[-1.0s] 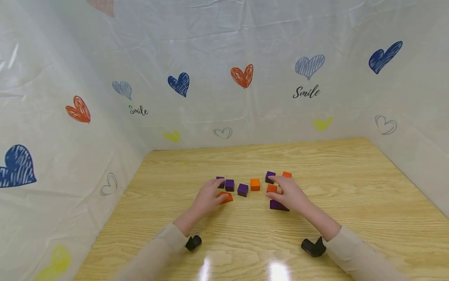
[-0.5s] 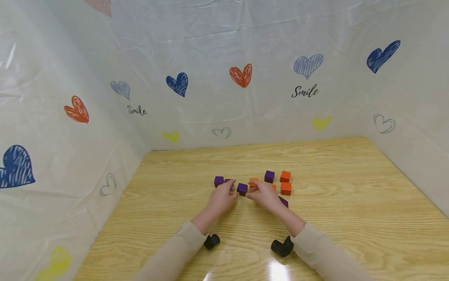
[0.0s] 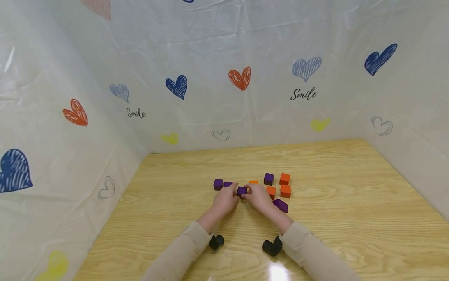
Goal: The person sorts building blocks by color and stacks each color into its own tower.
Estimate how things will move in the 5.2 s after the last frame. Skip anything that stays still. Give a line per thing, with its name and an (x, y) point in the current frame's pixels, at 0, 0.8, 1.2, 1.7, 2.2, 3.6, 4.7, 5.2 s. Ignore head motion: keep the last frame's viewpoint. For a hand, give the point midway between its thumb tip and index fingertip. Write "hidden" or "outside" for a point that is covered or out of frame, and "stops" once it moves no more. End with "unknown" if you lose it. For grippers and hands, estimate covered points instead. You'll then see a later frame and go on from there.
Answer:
purple cube: (241, 191) (245, 197) (249, 201) (252, 203) (255, 203) stops
purple cube: (228, 184) (228, 184) (228, 184) (228, 184) (228, 184) (229, 187) (235, 194) (241, 201)
orange triangular roof block: hidden (215, 201) (220, 200) (220, 200) (220, 200) (220, 200) (225, 204) (227, 206)
left hand: (236, 191) (240, 199) (245, 202) (248, 205) (251, 205) (226, 187) (234, 196) (239, 202)
right hand: (241, 192) (245, 198) (248, 202) (253, 204) stops

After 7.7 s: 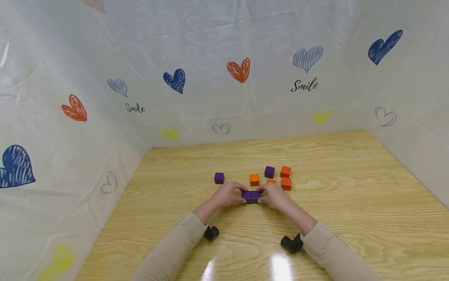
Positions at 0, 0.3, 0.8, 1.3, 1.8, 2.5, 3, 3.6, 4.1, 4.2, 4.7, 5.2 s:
purple cube: (219, 178) (219, 178) (219, 178) (219, 178) (219, 178) (220, 178) (228, 176) (240, 185) (244, 190) stops
left hand: (246, 198) (246, 198) (240, 186) (221, 174) (217, 177) (217, 178) (226, 177) (239, 187) (244, 191) (244, 192) (245, 194) (244, 196)

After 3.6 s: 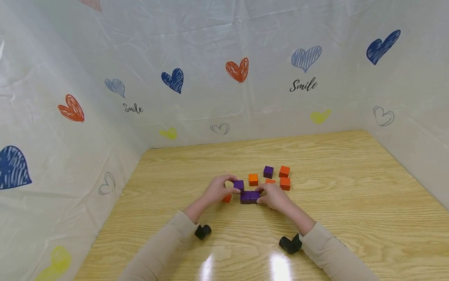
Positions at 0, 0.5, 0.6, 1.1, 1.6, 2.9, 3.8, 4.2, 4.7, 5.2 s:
purple cube: (239, 186) (243, 190) stops
left hand: (238, 188) (243, 192) (243, 192) (244, 194) (243, 196) stops
right hand: (255, 198) (254, 198) (254, 198) (255, 198) (255, 198) (255, 198) (254, 199) (254, 198) (265, 171) (268, 172)

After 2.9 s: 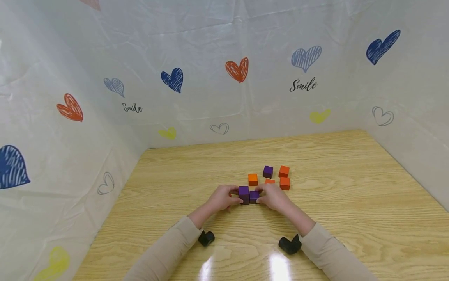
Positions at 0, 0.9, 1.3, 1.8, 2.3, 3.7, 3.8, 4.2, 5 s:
purple cube: (268, 172) (268, 172) (268, 172) (268, 172) (267, 172) (269, 173) (268, 175) (260, 185) (254, 191)
right hand: (254, 198) (254, 199) (254, 198) (265, 170) (268, 171) (270, 174) (268, 176) (261, 187) (254, 193)

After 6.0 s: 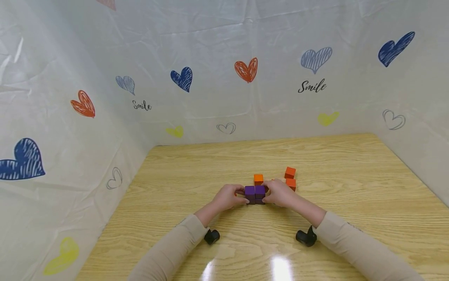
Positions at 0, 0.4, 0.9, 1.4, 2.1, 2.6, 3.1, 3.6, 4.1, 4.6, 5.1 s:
purple triangular roof block: (283, 201) (283, 201) (283, 201) (283, 201) (282, 199) (283, 200) (282, 199) (276, 188) (267, 185) (260, 185) (255, 187)
right hand: (261, 197) (261, 199) (270, 188) (282, 194) (284, 201) (284, 202) (283, 201) (279, 191) (270, 187) (261, 187) (256, 189)

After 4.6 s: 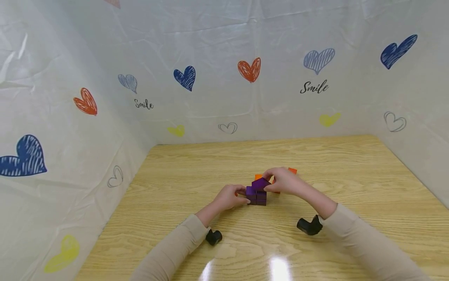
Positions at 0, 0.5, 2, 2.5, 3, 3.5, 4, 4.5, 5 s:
left hand: (248, 198) (248, 198) (246, 195) (238, 177) (251, 171) (254, 173) (254, 172) (251, 173) (249, 173)
right hand: (263, 187) (258, 188) (267, 176) (281, 171) (266, 173) (259, 178) (257, 175) (252, 173) (253, 168)

